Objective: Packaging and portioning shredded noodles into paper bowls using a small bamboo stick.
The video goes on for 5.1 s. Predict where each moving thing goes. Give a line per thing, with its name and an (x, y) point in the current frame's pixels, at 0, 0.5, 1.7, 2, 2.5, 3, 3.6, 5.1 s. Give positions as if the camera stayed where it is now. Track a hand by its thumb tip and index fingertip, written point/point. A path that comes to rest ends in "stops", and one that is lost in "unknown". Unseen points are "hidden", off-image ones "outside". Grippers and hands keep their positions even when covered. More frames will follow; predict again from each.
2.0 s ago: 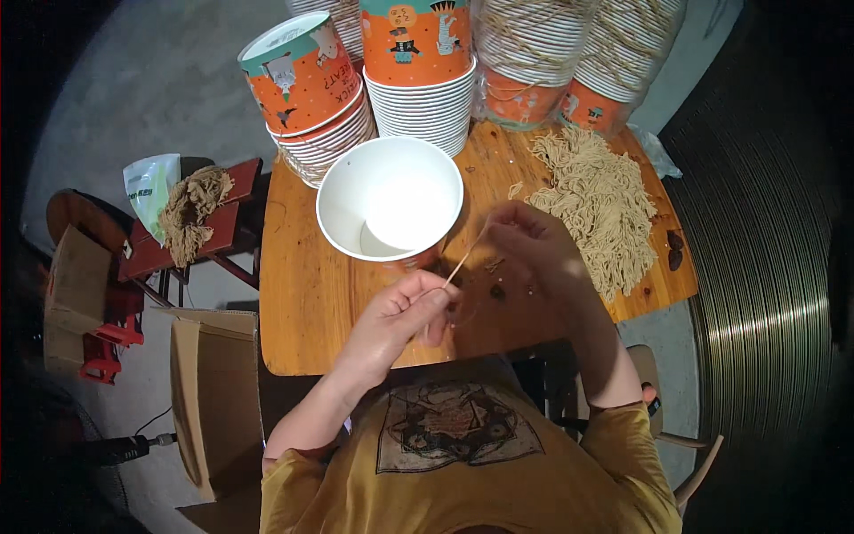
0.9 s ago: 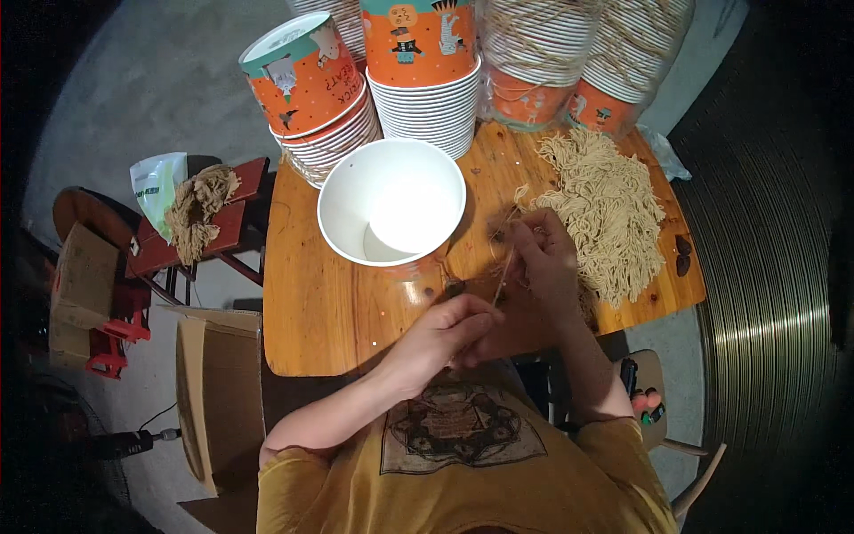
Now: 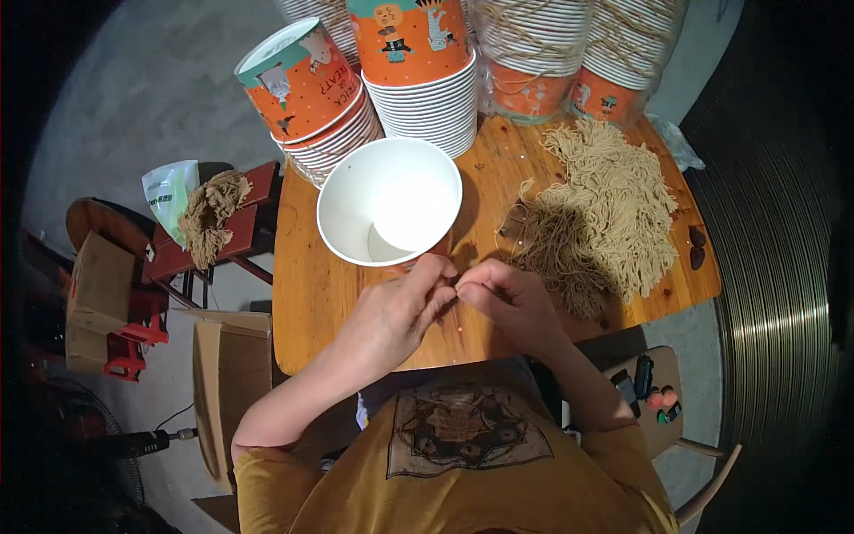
strand of tan twine: (470, 276) (476, 258) (464, 259) (459, 252) (452, 238) (462, 212) (456, 210) (465, 203)
left hand: (453, 293)/(444, 282) (394, 257)/(394, 248) (417, 238)/(422, 232) (427, 236)/(423, 237) (436, 195)/(439, 200) (450, 215)/(450, 220) (443, 211)/(447, 212) (452, 204)/(456, 206)
right hand: (464, 293)/(465, 293) (469, 262)/(477, 266) (444, 253)/(455, 247) (443, 250)/(454, 245) (460, 247)/(468, 245) (448, 197)/(452, 196) (446, 198)/(446, 197) (471, 203)/(471, 210)

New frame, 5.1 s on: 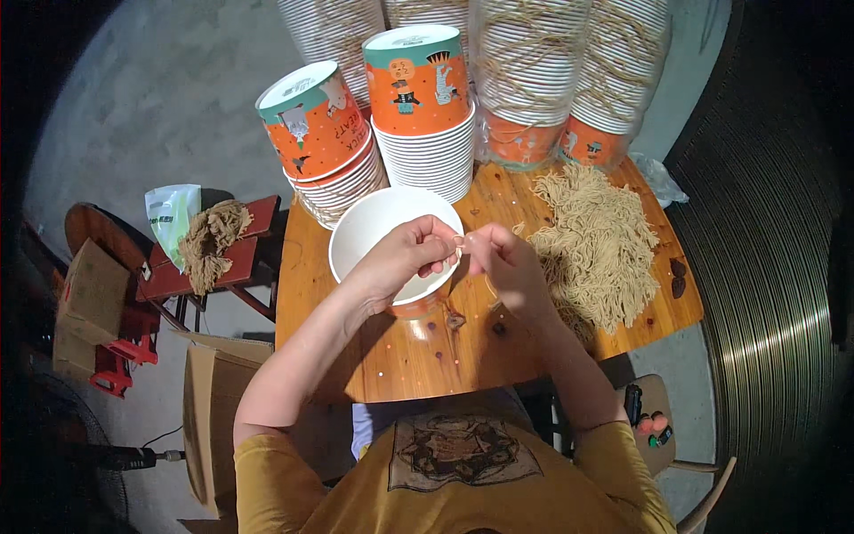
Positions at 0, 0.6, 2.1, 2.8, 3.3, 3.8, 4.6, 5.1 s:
left hand: (452, 246)/(455, 248) (455, 238)/(459, 237) (454, 254)/(456, 242) (450, 264)/(455, 243) (447, 256)/(454, 239) (445, 259)/(442, 248) (447, 256)/(445, 243) (438, 253)/(442, 237)
right hand: (468, 245)/(468, 252) (471, 243)/(470, 255) (458, 271)/(459, 262) (460, 269)/(468, 256) (464, 260)/(469, 255) stops

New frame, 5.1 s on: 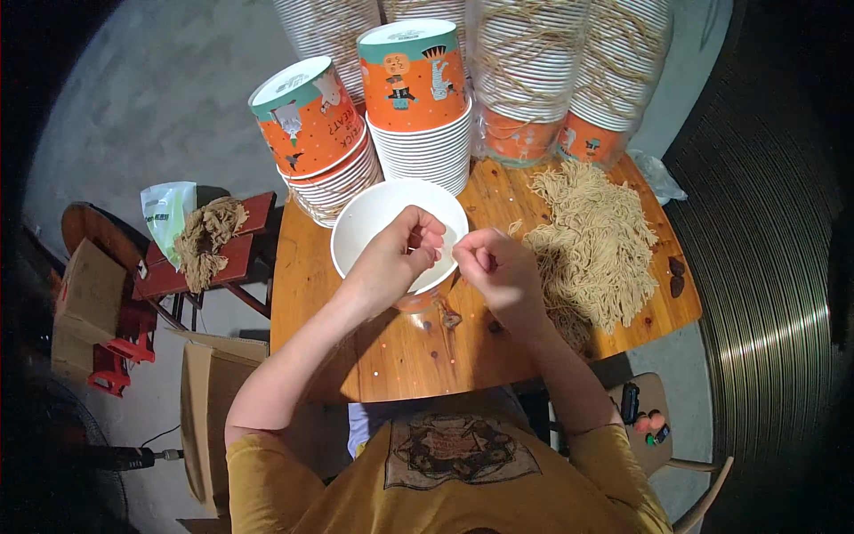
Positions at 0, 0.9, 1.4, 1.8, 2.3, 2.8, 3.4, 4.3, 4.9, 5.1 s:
left hand: (434, 252)/(437, 235) (446, 250)/(443, 244) (451, 257)/(447, 223) (446, 246)/(446, 224) (443, 241)/(444, 226) (447, 246)/(446, 228) (448, 243)/(445, 230) (451, 249)/(449, 233) (457, 254)/(456, 237) (453, 258)/(454, 240)
right hand: (462, 257)/(466, 253) (462, 257)/(464, 253) (468, 249)/(472, 246) (465, 252)/(468, 252) (464, 255)/(464, 235) (469, 255)/(470, 242) (468, 255)/(467, 238) (472, 257)/(467, 242) (470, 255)/(472, 252) (470, 251)/(472, 248)

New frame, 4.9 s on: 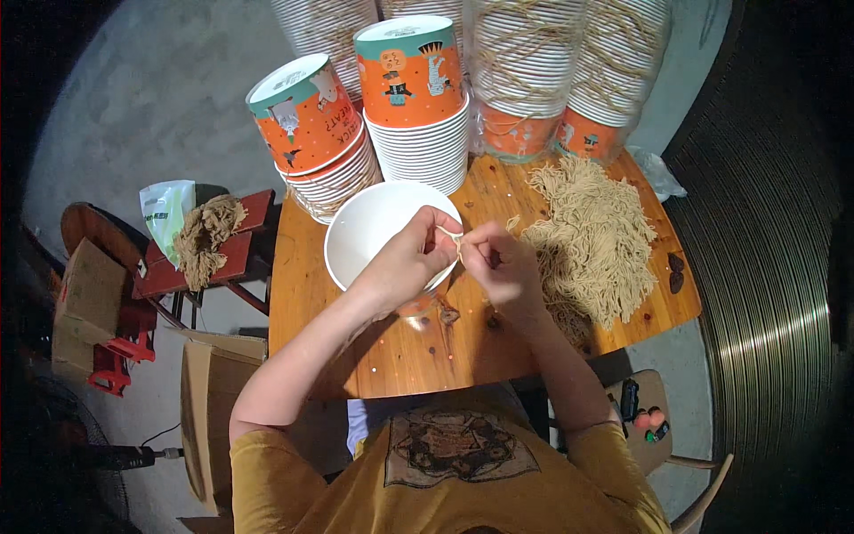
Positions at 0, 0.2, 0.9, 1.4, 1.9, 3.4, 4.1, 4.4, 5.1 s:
orange paper bucket with white interior: (394, 242) (394, 241) (394, 243) (395, 243) (396, 242) (393, 242) (388, 231) (394, 231) (415, 238)
strand of tan twine: (459, 242) (458, 242) (462, 246) (464, 248) (469, 254) (464, 262) (444, 259) (417, 239) (400, 247)
left hand: (454, 249)/(453, 233) (451, 254)/(452, 236) (444, 250)/(447, 250) (448, 245)/(449, 245) (451, 247)/(452, 242) (448, 240)/(444, 244) (396, 291)/(406, 263) (365, 297)/(376, 284) (390, 267)/(384, 267)
right hand: (467, 251)/(470, 248) (468, 246)/(469, 243) (470, 241)/(472, 241) (473, 244)/(475, 245) (473, 256)/(476, 254) (475, 266)/(478, 270) (452, 243)/(449, 237) (422, 219)/(420, 214) (397, 234)/(390, 225)

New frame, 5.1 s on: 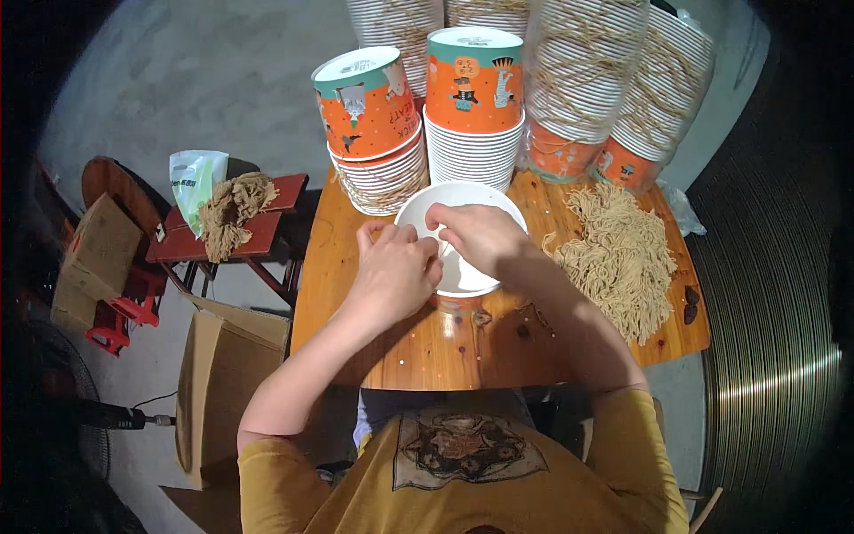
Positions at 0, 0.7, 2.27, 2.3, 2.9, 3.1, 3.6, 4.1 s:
orange paper bucket with white interior: (462, 239) (462, 239) (417, 254) stops
strand of tan twine: (446, 246) (456, 252) (444, 245) (441, 244) (461, 246) (470, 249) (483, 239) (497, 263)
left hand: (435, 263)/(427, 262) (431, 295)/(427, 282) (502, 318)/(482, 274) (508, 315)/(494, 283) (514, 322)/(501, 299) (510, 320)/(513, 316) (469, 328)/(467, 318) (504, 287)/(488, 276)
right hand: (444, 233)/(438, 223) (464, 237)/(459, 233) (533, 256)/(501, 243) (531, 260)/(499, 248) (527, 277)/(508, 269) (533, 266)/(516, 259) (520, 258)/(506, 253) (509, 283)/(507, 275)

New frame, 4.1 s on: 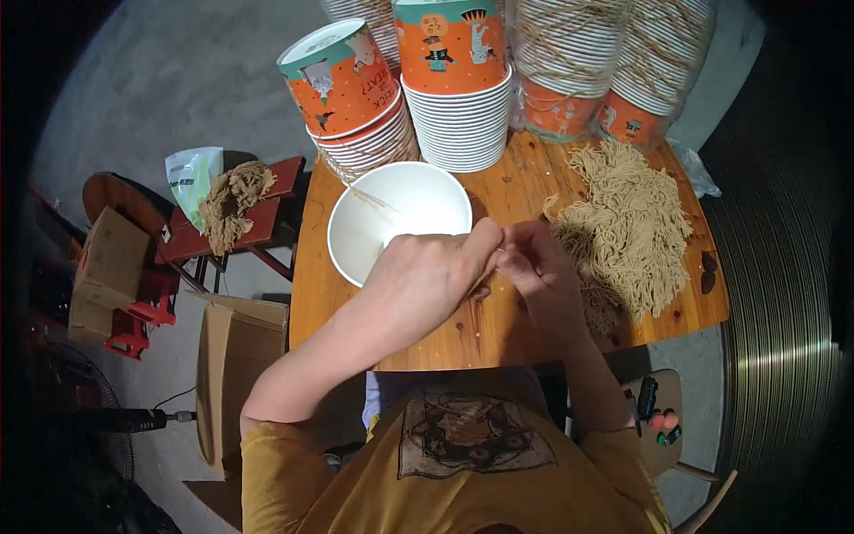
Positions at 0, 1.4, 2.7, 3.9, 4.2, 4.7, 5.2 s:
orange paper bucket with white interior: (399, 227) (400, 225) (404, 227) (413, 227) stops
strand of tan twine: (484, 232) (434, 230) (390, 208) (435, 199) (436, 202) (429, 205) (416, 204)
left hand: (491, 260)/(473, 248) (444, 288)/(435, 253) (454, 208)/(458, 214) (472, 233)/(480, 231) (477, 231)/(483, 231) (477, 227)/(485, 227) (475, 230)/(487, 223)
right hand: (501, 255)/(498, 245) (459, 281)/(469, 273) (457, 245)/(464, 238) (487, 217)/(490, 206) (491, 235)/(497, 219) (480, 246)/(488, 236) (496, 239)/(493, 223)

